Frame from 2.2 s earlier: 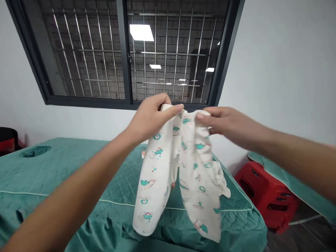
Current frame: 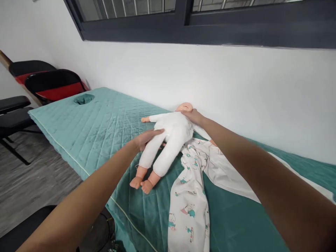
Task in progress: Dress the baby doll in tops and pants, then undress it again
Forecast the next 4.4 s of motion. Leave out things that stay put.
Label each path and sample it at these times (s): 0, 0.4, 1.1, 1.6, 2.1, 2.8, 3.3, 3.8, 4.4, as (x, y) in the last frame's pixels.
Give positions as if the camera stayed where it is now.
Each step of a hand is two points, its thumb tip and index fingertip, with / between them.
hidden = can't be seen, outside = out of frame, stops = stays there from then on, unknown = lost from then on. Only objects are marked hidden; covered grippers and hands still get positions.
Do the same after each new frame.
white baby clothes with teal print: (192, 185) (192, 185) (314, 251) hidden hidden hidden hidden outside (40, 244)
left hand: (165, 131)/(167, 135) (155, 129)/(153, 126) (262, 230)/(290, 235) unknown
right hand: (180, 112)/(184, 111) (214, 127)/(214, 134) (319, 197)/(292, 185) unknown

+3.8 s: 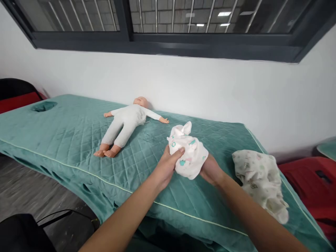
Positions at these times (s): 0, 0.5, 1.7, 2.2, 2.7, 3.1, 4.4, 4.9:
white baby clothes with teal print: (188, 152) (30, 182) outside outside outside outside hidden hidden
cream long-sleeved baby top: (260, 182) (260, 182) (260, 182) (260, 182) (219, 175) (191, 170) (184, 162) (183, 163)
left hand: (184, 147)/(181, 141) (23, 183)/(20, 184) unknown
right hand: (188, 147)/(181, 140) (176, 162)/(176, 152) (182, 171)/(179, 162) (233, 192)/(231, 171) unknown

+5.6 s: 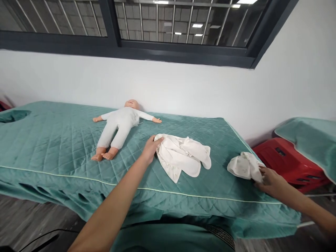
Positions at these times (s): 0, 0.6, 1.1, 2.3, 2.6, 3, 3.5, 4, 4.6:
cream long-sleeved baby top: (181, 155) (177, 144) (189, 131) (183, 151) (182, 144) (181, 146) (181, 146) (182, 144) (186, 144)
left hand: (166, 138)/(163, 137) (184, 113)/(188, 115) (158, 109)/(161, 107) (175, 136)/(170, 130) (174, 130)/(169, 125) (174, 128)/(170, 125) (175, 131)/(169, 129) (178, 155)/(173, 147) (152, 136)/(149, 128)
right hand: (253, 179)/(253, 172) (192, 118)/(183, 117) (226, 121)/(220, 118) (187, 138)/(193, 130) (188, 131)/(191, 128) (187, 132)/(192, 128) (186, 135)/(190, 131) (187, 156)/(189, 146) (172, 140)/(174, 134)

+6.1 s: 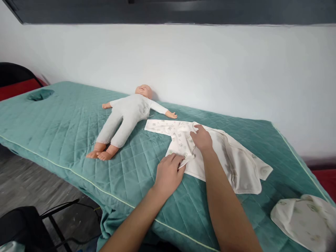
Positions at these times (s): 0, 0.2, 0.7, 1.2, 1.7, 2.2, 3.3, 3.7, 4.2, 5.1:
cream long-sleeved baby top: (211, 154) (211, 154) (207, 152) (196, 151) (194, 150) (196, 151) (197, 149) stops
left hand: (184, 163)/(185, 161) (178, 156)/(179, 162) (169, 156)/(172, 150) (176, 160)/(182, 160) (175, 160)/(181, 159) (176, 161)/(181, 160) (188, 134)/(181, 126) (188, 131)/(182, 125) (187, 131)/(182, 130) (191, 138)/(186, 125)
right hand: (192, 132)/(194, 126) (193, 130)/(193, 125) (174, 135)/(173, 125) (220, 142)/(221, 131) (242, 139)/(242, 138) (247, 147)/(249, 152) (206, 141)/(219, 135) (209, 141)/(222, 133) (209, 141)/(220, 137) (204, 146)/(208, 137)

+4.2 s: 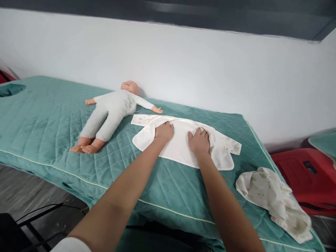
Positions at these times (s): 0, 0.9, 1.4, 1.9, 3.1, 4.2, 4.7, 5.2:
baby doll: (116, 106) (116, 106) (116, 106) (116, 106) (116, 106) (112, 106) (167, 119) (191, 134)
left hand: (172, 124)/(168, 124) (175, 129)/(170, 118) (174, 128)/(170, 116) (173, 127)/(171, 119) (147, 187)/(153, 169) (97, 103)/(112, 109) (153, 112)/(159, 110) (177, 127)/(175, 120)
right hand: (191, 132)/(200, 128) (186, 136)/(190, 129) (187, 132)/(195, 127) (185, 127)/(191, 121) (170, 191)/(173, 170) unknown

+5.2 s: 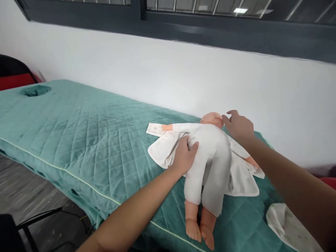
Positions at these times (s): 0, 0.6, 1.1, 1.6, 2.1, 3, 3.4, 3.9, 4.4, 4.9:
baby doll: (209, 150) (204, 158) (212, 161) (212, 164) (211, 164) (212, 157) (211, 154) (202, 150) (199, 156) (197, 154)
cream long-sleeved baby top: (176, 147) (174, 155) (178, 154) (180, 156) (179, 155) (177, 152) (178, 152) (176, 144) (182, 135) (188, 147)
left hand: (197, 142)/(193, 134) (176, 134)/(176, 135) (169, 129)/(172, 129) (167, 129)/(169, 129) (171, 129)/(174, 132) (168, 136)/(164, 135) (177, 138)/(175, 139) (196, 124)/(196, 127) (213, 143)/(211, 138) (175, 159)/(177, 150)
right hand: (218, 117)/(223, 114) (179, 129)/(180, 127) (181, 129)/(184, 128) (183, 133)/(187, 133) (183, 134)/(187, 133) (233, 139)/(234, 135) (234, 147)/(233, 143) (221, 147)/(220, 138) (213, 143)/(214, 135) (215, 144)/(215, 137)

